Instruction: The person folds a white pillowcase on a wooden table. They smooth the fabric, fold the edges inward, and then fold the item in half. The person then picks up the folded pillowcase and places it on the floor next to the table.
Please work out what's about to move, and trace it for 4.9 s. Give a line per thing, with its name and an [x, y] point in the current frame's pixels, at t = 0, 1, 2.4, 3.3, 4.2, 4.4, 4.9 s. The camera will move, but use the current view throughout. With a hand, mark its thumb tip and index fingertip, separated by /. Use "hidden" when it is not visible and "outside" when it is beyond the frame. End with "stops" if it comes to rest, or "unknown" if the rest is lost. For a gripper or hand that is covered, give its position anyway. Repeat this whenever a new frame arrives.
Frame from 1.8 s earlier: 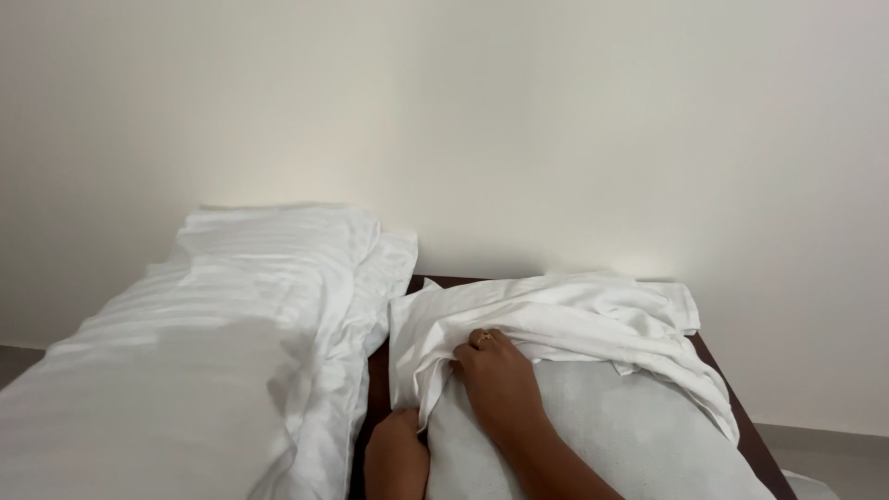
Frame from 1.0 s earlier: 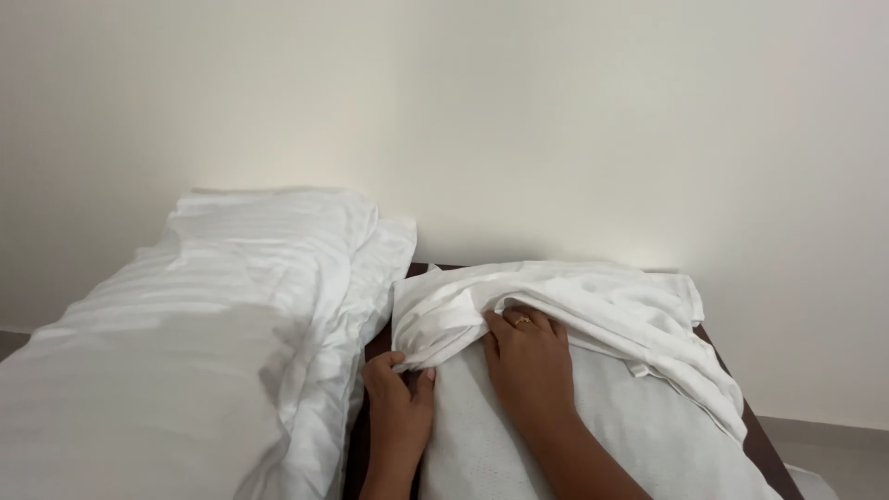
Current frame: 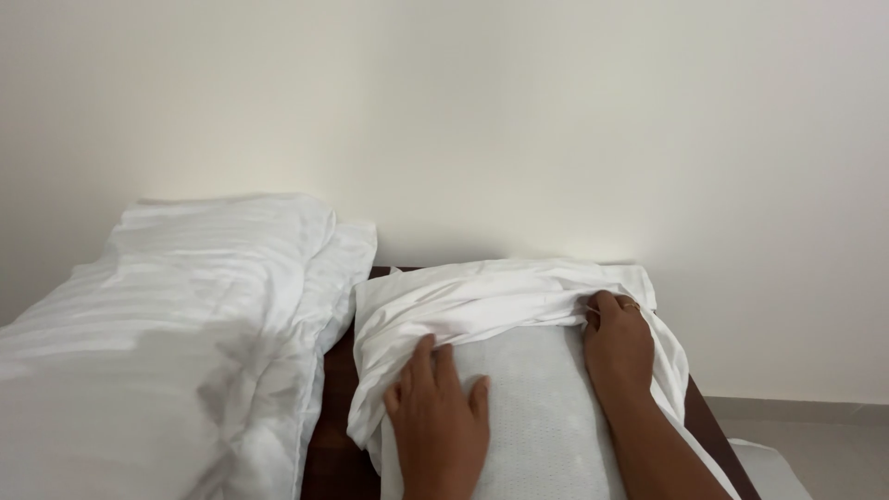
white pillowcase: [507, 296] [507, 302] [510, 393] [493, 419] [477, 357] [476, 370] [504, 350]
bare off-white pillow: [528, 431] [523, 451] outside outside outside outside [503, 490]
left hand: [482, 381]/[440, 344] [438, 398]/[382, 406] [417, 396]/[396, 396] [370, 403]/[370, 405] [364, 333]/[361, 326] [346, 374]/[334, 376] [341, 336]/[333, 339]
right hand: [592, 314]/[594, 307] [598, 381]/[637, 388] [565, 371]/[593, 363] [539, 392]/[539, 393] [544, 322]/[540, 309] [572, 340]/[612, 329] [639, 299]/[643, 300]

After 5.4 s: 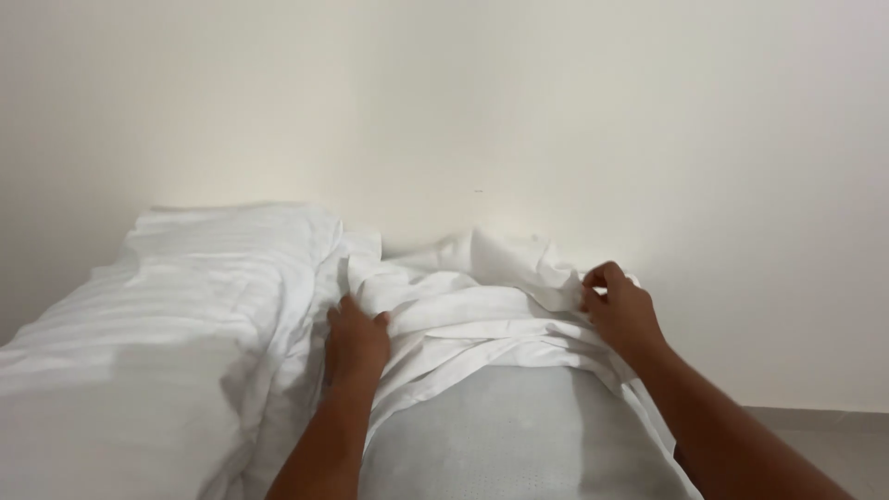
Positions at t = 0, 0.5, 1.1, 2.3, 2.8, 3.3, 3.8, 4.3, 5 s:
white pillowcase: [483, 308] [489, 325] [504, 380] [510, 356] [501, 356] [486, 349] [483, 347] [488, 356] [496, 352]
bare off-white pillow: [507, 444] [510, 474] outside outside outside [467, 496] [466, 491] [490, 495] [503, 477]
left hand: [383, 306]/[348, 292] [388, 357]/[371, 346] [390, 434]/[396, 424] [397, 385]/[365, 382] [457, 442]/[456, 434] [363, 420]/[360, 403] [343, 418]/[348, 428] [360, 441]/[362, 440] [371, 434]/[375, 436]
right hand: [583, 292]/[592, 286] [591, 362]/[602, 374] [633, 456]/[633, 464] [619, 369]/[663, 344] [474, 461]/[467, 437] [568, 405]/[563, 391] [560, 403]/[554, 386] [396, 443]/[374, 423] [388, 470]/[380, 466]

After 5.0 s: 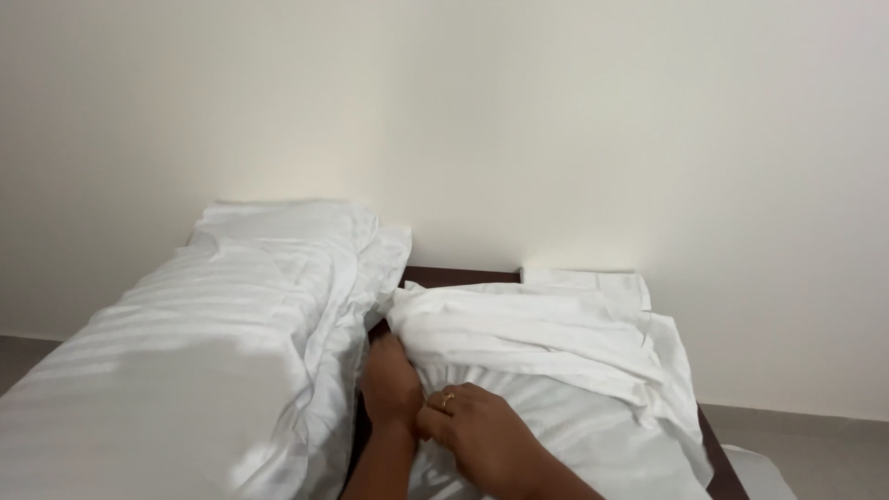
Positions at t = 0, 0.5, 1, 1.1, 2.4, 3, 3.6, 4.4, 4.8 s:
white pillowcase: [542, 333] [562, 330] [549, 321] [548, 318] [521, 288] [515, 291] [518, 300] [528, 305] [520, 308]
bare off-white pillow: [556, 451] [572, 454] [572, 454] [571, 449] [530, 396] [519, 396] [523, 407] [526, 416] [517, 428]
left hand: [412, 405]/[415, 407] [451, 336]/[450, 322] [549, 351]/[547, 350] [556, 345]/[557, 348] [590, 333]/[558, 309] [583, 327]/[551, 323] [586, 339]/[588, 344] [487, 344]/[491, 336] [455, 341]/[440, 332]
right hand: [441, 437]/[432, 433] [506, 381]/[492, 355] [613, 370]/[616, 367] [616, 367]/[618, 367] [616, 321]/[604, 307] [608, 318]/[596, 306] [600, 313]/[603, 342] [516, 342]/[524, 344] [512, 356]/[523, 364]

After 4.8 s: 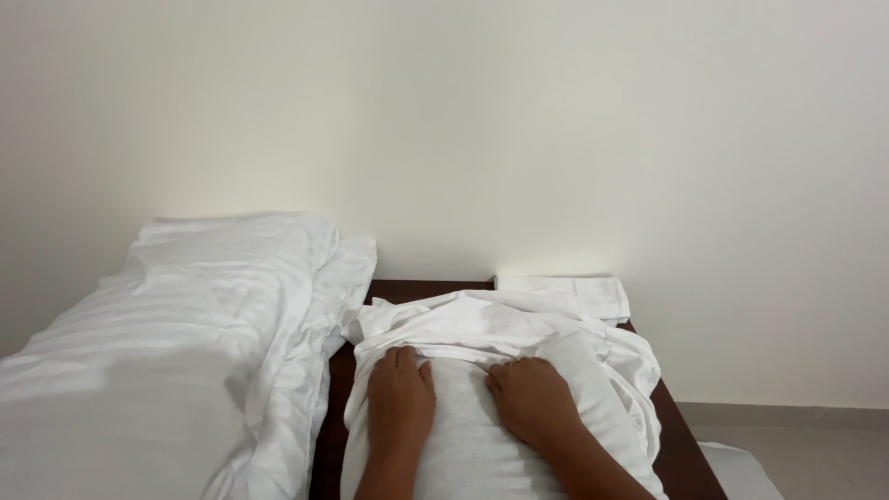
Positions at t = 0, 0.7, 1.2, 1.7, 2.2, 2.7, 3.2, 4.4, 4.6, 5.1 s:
white pillowcase: [493, 324] [491, 324] [466, 405] stops
bare off-white pillow: [493, 456] [496, 475] [504, 499] outside outside outside outside outside outside outside
left hand: [425, 365]/[410, 356] [402, 399]/[380, 396] [412, 431]/[386, 407] [413, 446]/[369, 464] [441, 483]/[381, 450] outside/[388, 460] [499, 456]/[394, 396] outside/[729, 317] outside/[774, 348] outside/[821, 437]
right hand: [485, 379]/[496, 385] [532, 409]/[524, 393] [549, 416]/[583, 382] [578, 445]/[616, 421] [578, 482]/[618, 441] outside/[639, 472] [649, 495]/[691, 443] outside outside outside

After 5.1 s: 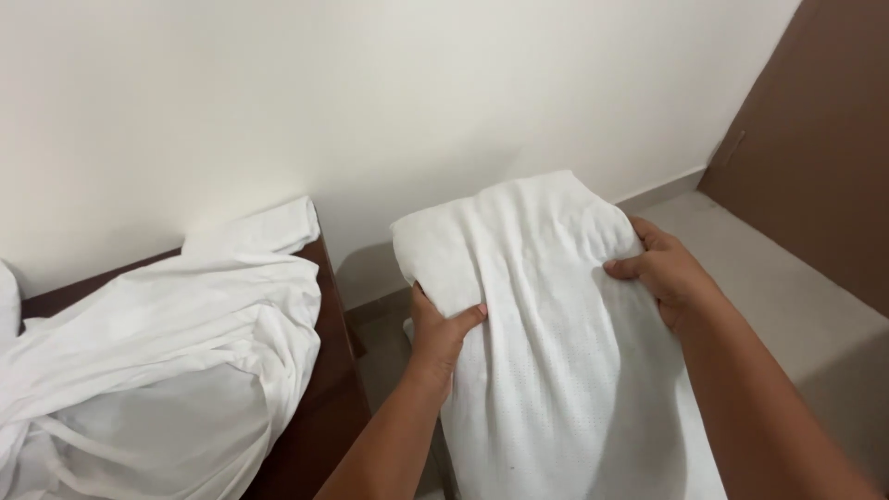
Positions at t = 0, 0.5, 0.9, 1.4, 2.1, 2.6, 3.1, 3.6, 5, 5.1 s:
bare off-white pillow: [556, 368] [541, 380] [543, 376] [528, 373] [538, 391] stops
left hand: [490, 306]/[434, 272] [483, 344]/[419, 313] [490, 360]/[435, 328] [489, 380]/[448, 361] [508, 391]/[469, 368] [522, 389]/[504, 350] [509, 383]/[492, 339] [451, 368]/[431, 318] [280, 424]/[249, 373] [280, 424]/[251, 374]
right hand: [608, 268]/[615, 226] [586, 304]/[588, 262] [588, 320]/[591, 279] [578, 355]/[573, 312] [570, 356]/[549, 325] [546, 369]/[534, 348] [524, 363]/[511, 343] [466, 344]/[451, 319] [279, 401]/[262, 373] [281, 401]/[266, 374]

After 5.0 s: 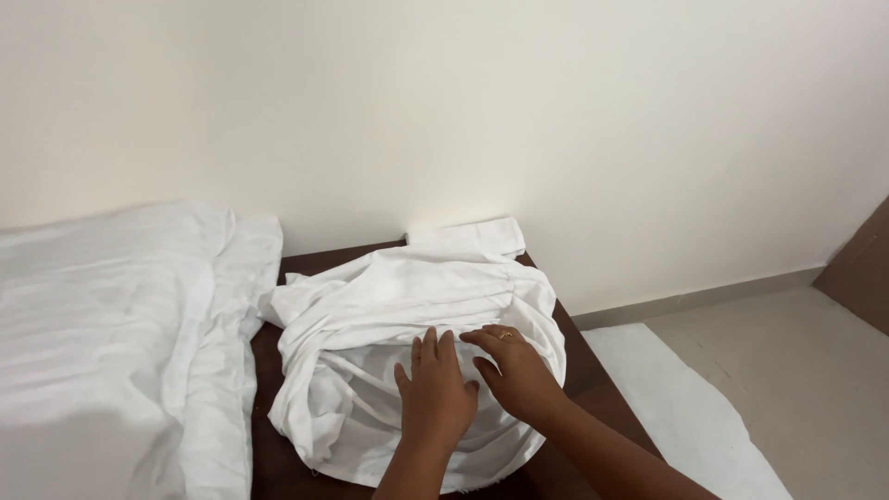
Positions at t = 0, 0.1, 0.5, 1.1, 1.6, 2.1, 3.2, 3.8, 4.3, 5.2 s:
left hand: [472, 386]/[446, 335] [471, 386]/[447, 337] [468, 394]/[451, 355] [460, 427]/[437, 390] [450, 424]/[431, 393] [443, 408]/[428, 376] [308, 386]/[300, 397] [296, 403]/[296, 389] [298, 388]/[300, 377] [296, 353]/[307, 330]
right hand: [478, 363]/[463, 337] [477, 365]/[463, 338] [475, 391]/[466, 348] [480, 400]/[477, 371] [485, 400]/[480, 372] [467, 389]/[461, 360] [525, 370]/[523, 356] [522, 339]/[524, 336] [473, 389]/[458, 350] [479, 355]/[475, 347]

